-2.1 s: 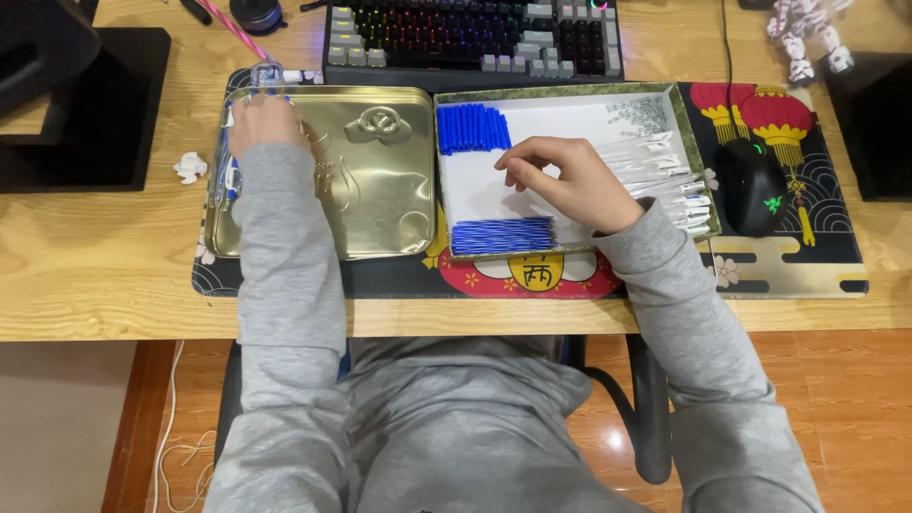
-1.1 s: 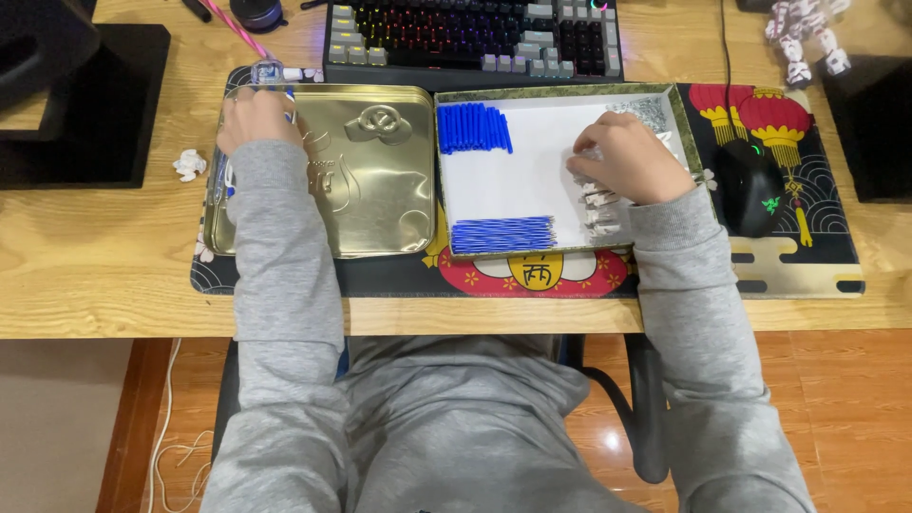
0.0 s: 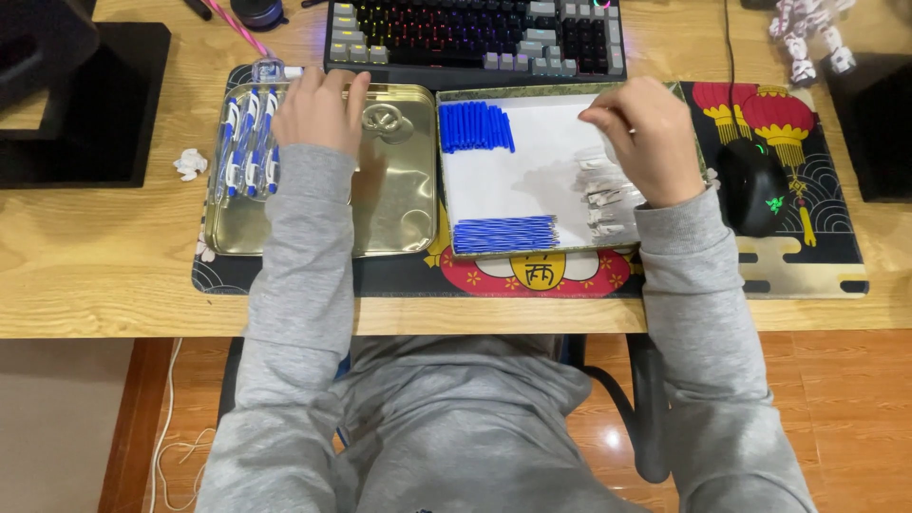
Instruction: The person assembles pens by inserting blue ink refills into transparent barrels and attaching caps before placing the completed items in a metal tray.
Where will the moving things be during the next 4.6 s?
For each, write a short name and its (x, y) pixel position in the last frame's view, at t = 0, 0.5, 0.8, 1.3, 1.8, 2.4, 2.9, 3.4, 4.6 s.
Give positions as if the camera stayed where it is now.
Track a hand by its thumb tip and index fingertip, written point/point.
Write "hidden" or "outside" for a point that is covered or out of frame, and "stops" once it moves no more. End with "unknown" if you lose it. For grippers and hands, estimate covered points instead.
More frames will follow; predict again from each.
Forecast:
clear pen barrel with white clip: (621, 137) (639, 96) (632, 103) (556, 119) (524, 88) (460, 136) (505, 193) (506, 228) (484, 224)
left hand: (364, 76)/(350, 83) (367, 76)/(354, 90) (366, 79)/(356, 95) (487, 150)/(482, 110) (466, 116)/(469, 114) (477, 130)/(477, 121) (515, 205)/(527, 181) (515, 233)/(518, 222) (496, 222)/(502, 211)
right hand: (582, 110)/(597, 114) (692, 41)/(677, 58) (648, 57)/(649, 79) (629, 75)/(602, 64) (617, 98)/(613, 97) (634, 133)/(634, 130) (612, 131)/(617, 117) (534, 228)/(526, 215) (513, 232)/(512, 223)

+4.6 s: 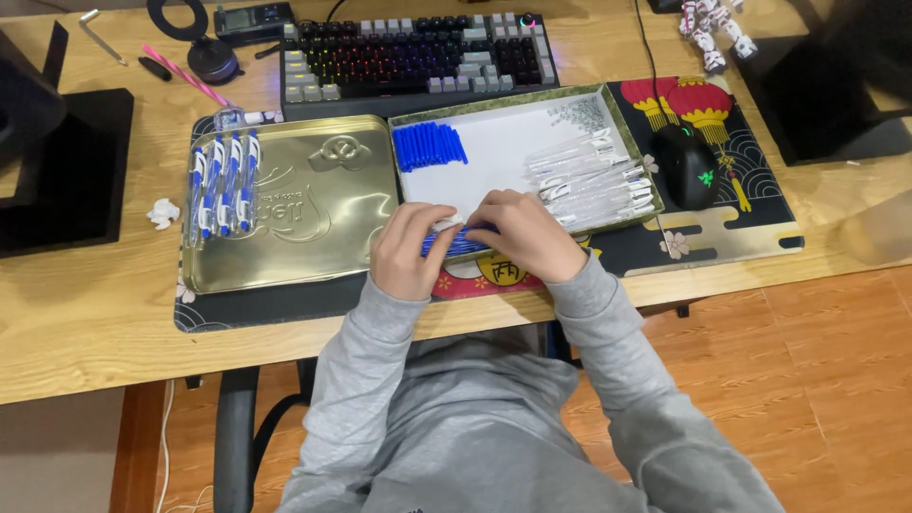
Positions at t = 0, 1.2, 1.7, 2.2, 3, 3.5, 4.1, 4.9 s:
clear pen barrel with white clip: (442, 225) (417, 225) (417, 229) (448, 228) (446, 233) (434, 227) (437, 228) (446, 232)
thin blue ink refill: (463, 228) (465, 207) (470, 169) (512, 161) (510, 191) (497, 194) (460, 219) hidden
left hand: (453, 222)/(455, 211) (435, 216)/(433, 212) (434, 222)/(432, 210) (469, 234)/(462, 220) (461, 229)/(457, 227) (448, 222)/(446, 216) (453, 226)/(446, 215) (462, 228)/(455, 221)
right hand: (472, 231)/(471, 223) (483, 210)/(472, 205) (488, 192)/(480, 183) (490, 207)/(534, 120) (520, 184)/(542, 149) (513, 187)/(521, 153) (483, 206)/(467, 193) (469, 170)/(461, 151)

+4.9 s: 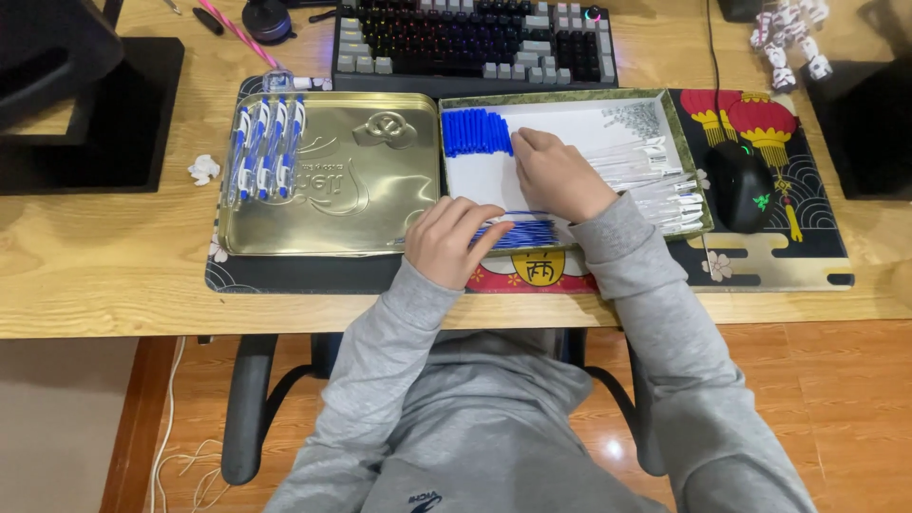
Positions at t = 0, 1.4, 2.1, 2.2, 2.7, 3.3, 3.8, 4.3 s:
clear pen barrel with white clip: (490, 224) (485, 220) (471, 208) (471, 209) (465, 206) (463, 203) (452, 214) (445, 218)
short blue pen plunger: (510, 137) (521, 152) (510, 185) (512, 189) (496, 190) (476, 196) (498, 193) hidden
left hand: (507, 222)/(501, 214) (502, 217)/(497, 210) (489, 206)/(487, 194) (490, 206)/(486, 195) (482, 202)/(484, 190) (480, 200)/(472, 192) (485, 206)/(487, 180) (480, 207)/(481, 190)
right hand: (518, 162)/(511, 142) (512, 147)/(503, 145) (500, 198)/(493, 188) (500, 205)/(490, 196) (507, 190)/(499, 179) (502, 219)/(469, 181) (523, 198)/(497, 159) (521, 204)/(490, 192)

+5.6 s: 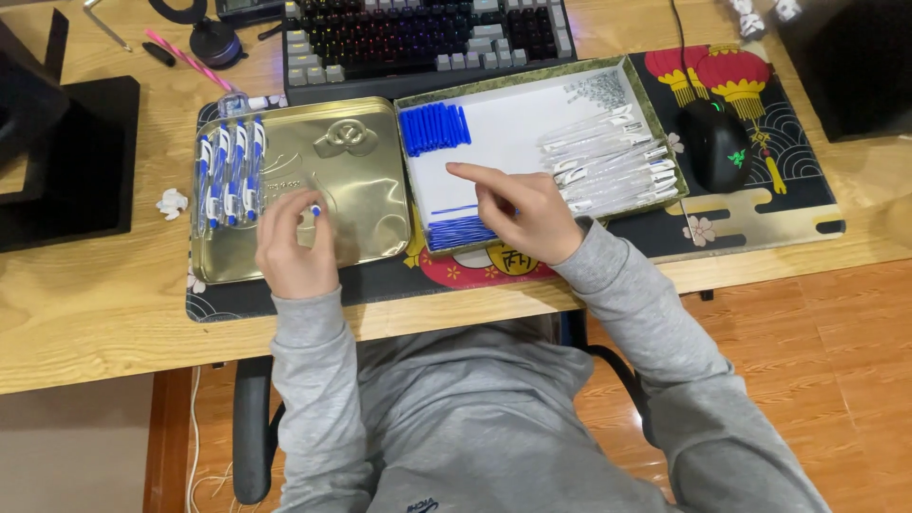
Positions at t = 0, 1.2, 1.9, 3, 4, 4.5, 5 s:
clear pen barrel with white clip: (308, 214) (255, 169) (256, 152) (257, 166) stops
clear pen barrel with white clip: hidden hidden hidden (579, 151) (429, 194) stops
left hand: (321, 207)/(315, 196) (305, 206)/(282, 202) (295, 196)/(275, 201) (310, 186)/(287, 169) (432, 202)/(419, 166) (431, 208)/(426, 185) (433, 209)/(428, 189)
right hand: (484, 189)/(455, 166) (475, 195)/(447, 182) (509, 170)/(503, 157) (550, 158)/(552, 153) (544, 113)/(544, 90) (588, 99)/(601, 115) (577, 110)/(575, 118)

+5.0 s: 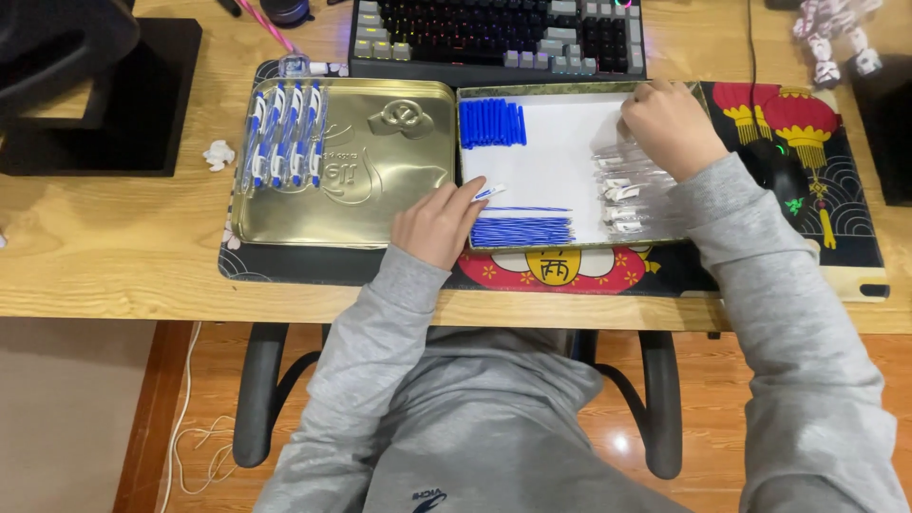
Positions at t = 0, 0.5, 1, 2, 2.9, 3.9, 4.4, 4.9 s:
thin blue ink refill: (524, 208) (524, 208) (524, 208) (505, 215) (508, 193) (505, 188) (525, 165) (531, 159)
right hand: (638, 129)/(634, 137) (551, 167)/(543, 155) (516, 191)/(504, 182) (518, 216)/(517, 211) (526, 196)/(524, 194) (507, 189)/(497, 186) (527, 163)/(523, 143) (553, 137)/(564, 125)

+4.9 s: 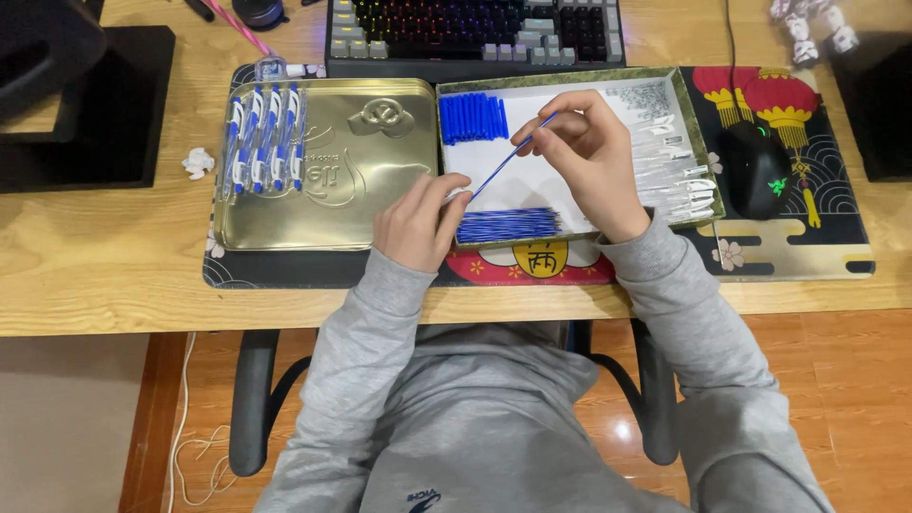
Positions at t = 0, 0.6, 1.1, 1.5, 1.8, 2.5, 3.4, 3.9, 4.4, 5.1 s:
short blue pen plunger: hidden hidden hidden (505, 115) (510, 143) (540, 137) (478, 189) (494, 187) (475, 180) hidden
left hand: (466, 195)/(465, 184) (460, 191)/(460, 182) (468, 194)/(459, 185) (470, 196)/(461, 187) (470, 197)/(460, 187) (470, 201)/(464, 191) (469, 196)/(467, 184) (471, 199)/(470, 184) (459, 189)/(463, 179) (452, 188)/(444, 176)
right hand: (534, 131)/(544, 117) (535, 129)/(544, 124) (492, 158)/(485, 136) (520, 157)/(502, 127) (523, 173)/(519, 168) (554, 148)/(549, 127) (485, 193)/(477, 183) (482, 193)/(472, 184) (490, 180)/(483, 171) (482, 221)/(443, 174)

